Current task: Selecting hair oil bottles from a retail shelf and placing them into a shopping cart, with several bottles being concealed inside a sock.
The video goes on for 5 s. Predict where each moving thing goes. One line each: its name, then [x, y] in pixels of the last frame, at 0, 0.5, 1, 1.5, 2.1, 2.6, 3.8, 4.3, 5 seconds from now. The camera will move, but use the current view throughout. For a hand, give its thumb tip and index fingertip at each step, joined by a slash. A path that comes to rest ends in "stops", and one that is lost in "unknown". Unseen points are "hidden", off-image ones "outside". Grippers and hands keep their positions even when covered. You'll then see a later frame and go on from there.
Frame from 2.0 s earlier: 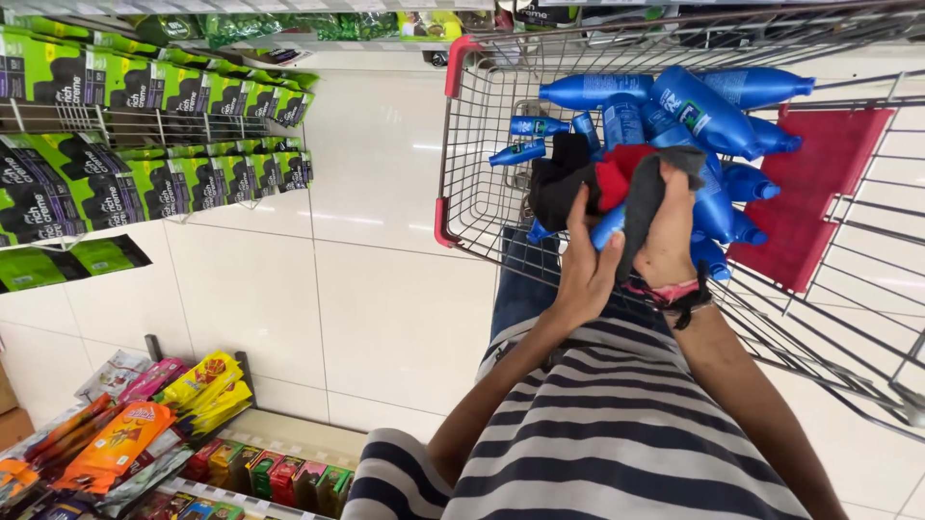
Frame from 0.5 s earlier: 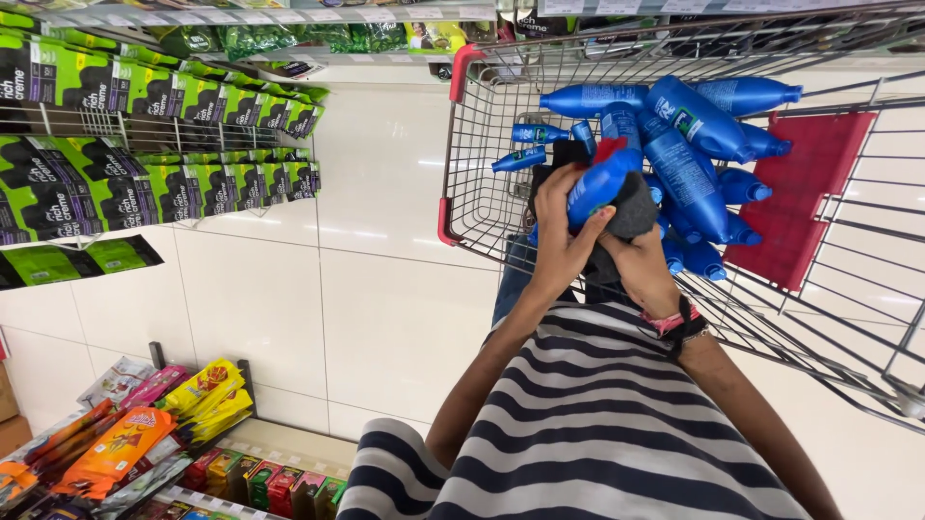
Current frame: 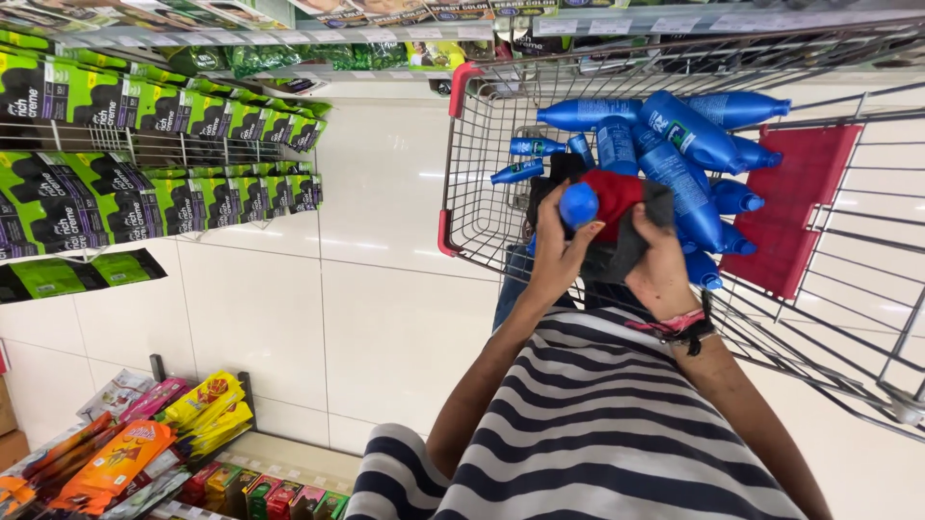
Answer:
small blue hair oil bottle: [580, 209] [594, 224] [596, 230] [577, 204] [595, 198] [679, 205] hidden hidden hidden
grey and red sock cloth: [627, 220] [637, 176] [653, 191] [640, 199] [650, 170] [656, 234] stops
left hand: [600, 224]/[569, 185] [604, 245]/[588, 202] [605, 252]/[596, 216] [584, 227]/[578, 191] [601, 227]/[591, 186] [575, 307]/[612, 102] unknown
right hand: [633, 210]/[626, 195] [624, 208]/[634, 188] [631, 210]/[652, 197] [624, 225]/[638, 194] [621, 229]/[658, 187] [725, 330]/[773, 121] unknown

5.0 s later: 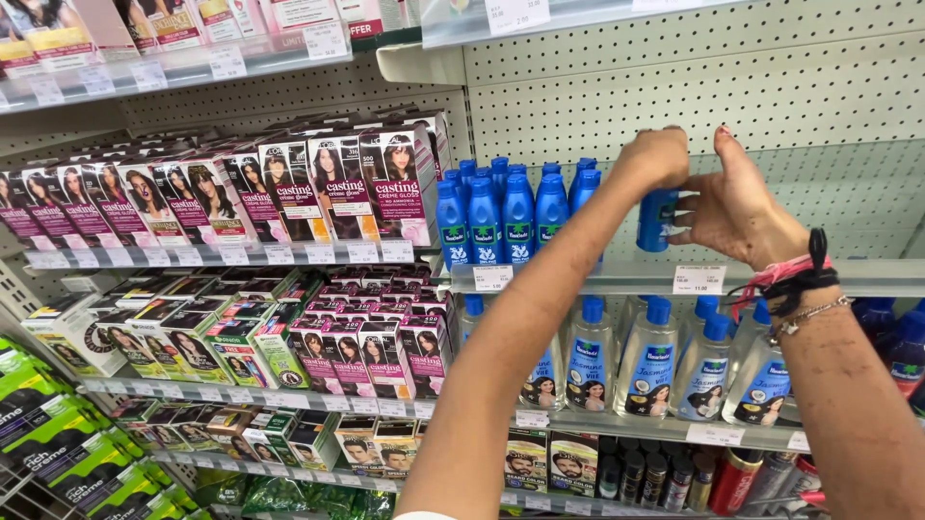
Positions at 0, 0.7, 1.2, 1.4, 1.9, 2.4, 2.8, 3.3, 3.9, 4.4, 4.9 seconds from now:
small blue hair oil bottle: [658, 217] [577, 186] [527, 166] [528, 167] [531, 170] [531, 171] hidden hidden hidden hidden hidden
left hand: [670, 175]/[670, 155] [581, 144]/[586, 125] [530, 155]/[529, 144] [532, 156]/[529, 153] [536, 161]/[530, 160] [536, 162]/[530, 158] [545, 131]/[544, 104] [445, 504]/[449, 476] outside outside outside
right hand: [722, 129]/[660, 189] [629, 113]/[582, 163] [591, 113]/[545, 172] [594, 111]/[547, 172] [602, 110]/[552, 173] [599, 117]/[555, 175] [649, 110]/[604, 151] [686, 437]/[672, 430] outside outside outside

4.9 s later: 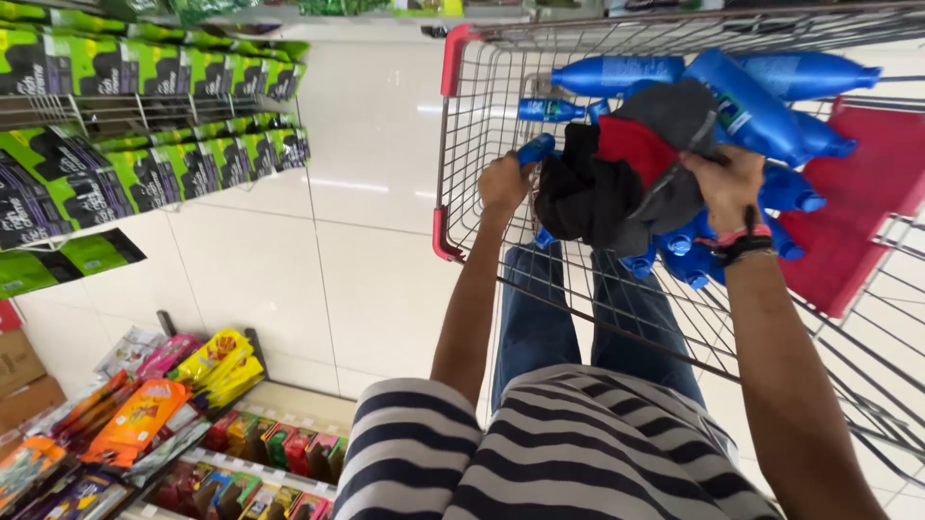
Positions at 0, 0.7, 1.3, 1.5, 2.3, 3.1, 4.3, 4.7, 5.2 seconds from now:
grey and red sock cloth: [658, 152] [588, 230] [645, 217] [650, 231] [637, 274] [635, 288] [621, 289] stops
small blue hair oil bottle: [533, 150] [569, 183] [627, 237] [635, 234] hidden hidden [621, 245] stops
left hand: [534, 167]/[517, 167] [599, 267]/[600, 242] [649, 269]/[615, 205] [647, 259]/[622, 217] [625, 256]/[638, 242] [642, 312]/[648, 296] [638, 257]/[635, 241] [617, 252]/[619, 240] [631, 274]/[647, 256]
right hand: [693, 154]/[726, 147] [604, 264]/[598, 214] [654, 213]/[633, 196] [665, 215]/[629, 204] [706, 219]/[666, 191] [688, 223]/[641, 213] [650, 266]/[624, 243] [668, 256]/[632, 249] [665, 248]/[629, 253]

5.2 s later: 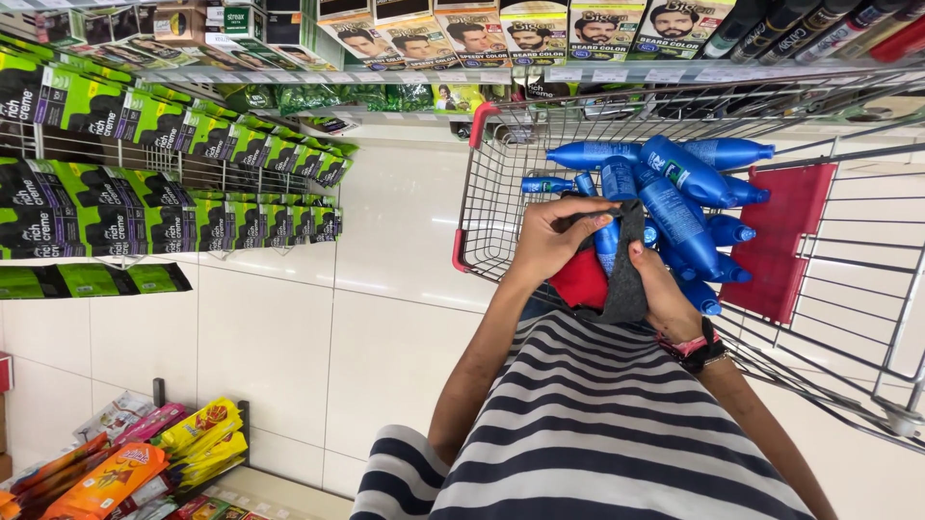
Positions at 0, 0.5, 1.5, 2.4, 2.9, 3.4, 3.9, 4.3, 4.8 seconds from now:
small blue hair oil bottle: [607, 243] [602, 240] [592, 235] [602, 229] [609, 225] [606, 227] [603, 229] [602, 223] hidden
left hand: [605, 221]/[613, 206] [610, 211]/[598, 204] [593, 201]/[595, 197] [615, 227]/[614, 217] [602, 222]/[603, 190] [613, 220]/[606, 202] [598, 223]/[600, 206] [600, 231]/[601, 209] [617, 229]/[613, 209]
right hand: [635, 242]/[611, 254] [616, 248]/[604, 249] [616, 255]/[600, 253] [600, 263]/[598, 240] [627, 249]/[612, 241] [612, 254]/[610, 231] [616, 254]/[606, 239] [613, 257]/[607, 238] [589, 279]/[598, 232]

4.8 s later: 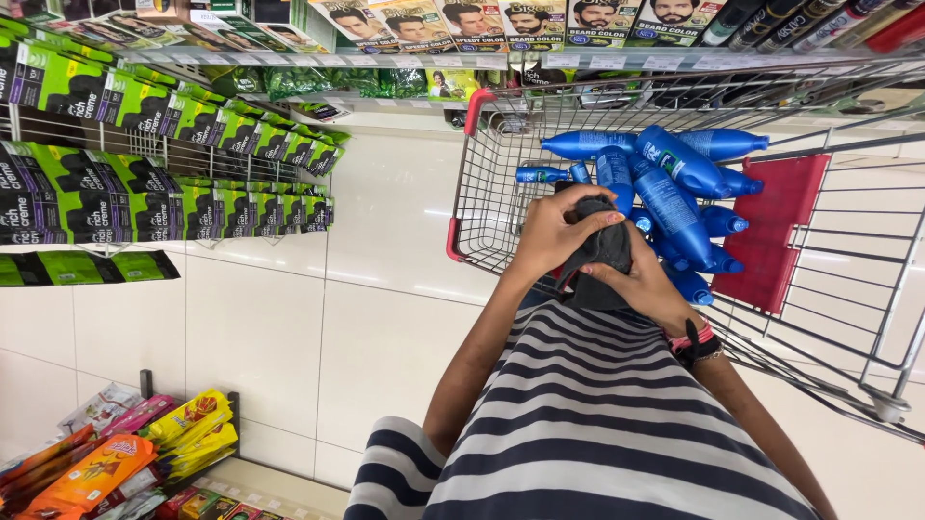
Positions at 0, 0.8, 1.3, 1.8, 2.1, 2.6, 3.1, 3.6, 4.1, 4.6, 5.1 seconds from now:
grey and red sock cloth: [598, 257] [600, 266] [601, 260] [600, 262] [602, 260] [603, 253] [598, 239] [589, 228] [580, 209] [616, 236] [595, 250]
small blue hair oil bottle: hidden hidden hidden [599, 241] [593, 252] [593, 247] [582, 248] [583, 225] [655, 193] [658, 180] [641, 201]
left hand: [616, 219]/[612, 199] [618, 210]/[619, 190] [595, 193]/[607, 184] [605, 197]/[606, 174] [588, 183]/[593, 182] [599, 197]/[595, 174] [552, 184]/[563, 186] [550, 178]/[576, 172] [531, 190]/[555, 178] [631, 245]/[626, 206] [607, 217]/[600, 208]
right hand: [586, 269]/[596, 223] [592, 272]/[591, 250] [597, 269]/[588, 252] [612, 251]/[597, 254] [607, 257]/[596, 257] [607, 253]/[595, 251] [599, 239]/[621, 213] [583, 262]/[585, 228] [669, 202]/[634, 190] [666, 207]/[625, 195] [663, 211]/[625, 200]

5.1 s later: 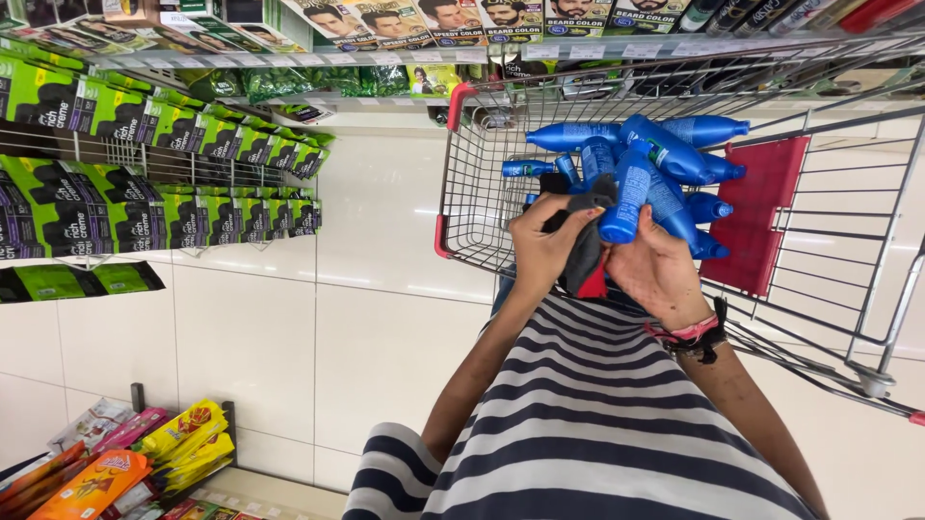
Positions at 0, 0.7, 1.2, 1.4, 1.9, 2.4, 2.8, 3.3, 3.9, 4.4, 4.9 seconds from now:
grey and red sock cloth: [584, 246] [591, 253] [578, 259] [582, 259] [546, 207] [546, 207] [546, 207] [546, 207] hidden hidden hidden
small blue hair oil bottle: [627, 195] [634, 184] [630, 200] [635, 196] [620, 189] [611, 177] [625, 176] [710, 66] hidden hidden hidden
left hand: [594, 212]/[587, 204] [627, 248]/[633, 220] [586, 221]/[588, 200] [584, 219]/[587, 199] [611, 215]/[602, 165] [616, 206]/[603, 145] [611, 200]/[607, 158] [599, 158]/[641, 2] unknown
right hand: [649, 204]/[612, 194] [637, 227]/[613, 204] [655, 212]/[615, 202] [657, 208]/[614, 196] [615, 221]/[630, 176] [617, 224]/[626, 173] [608, 219]/[631, 171] [733, 203]/[770, 23] unknown

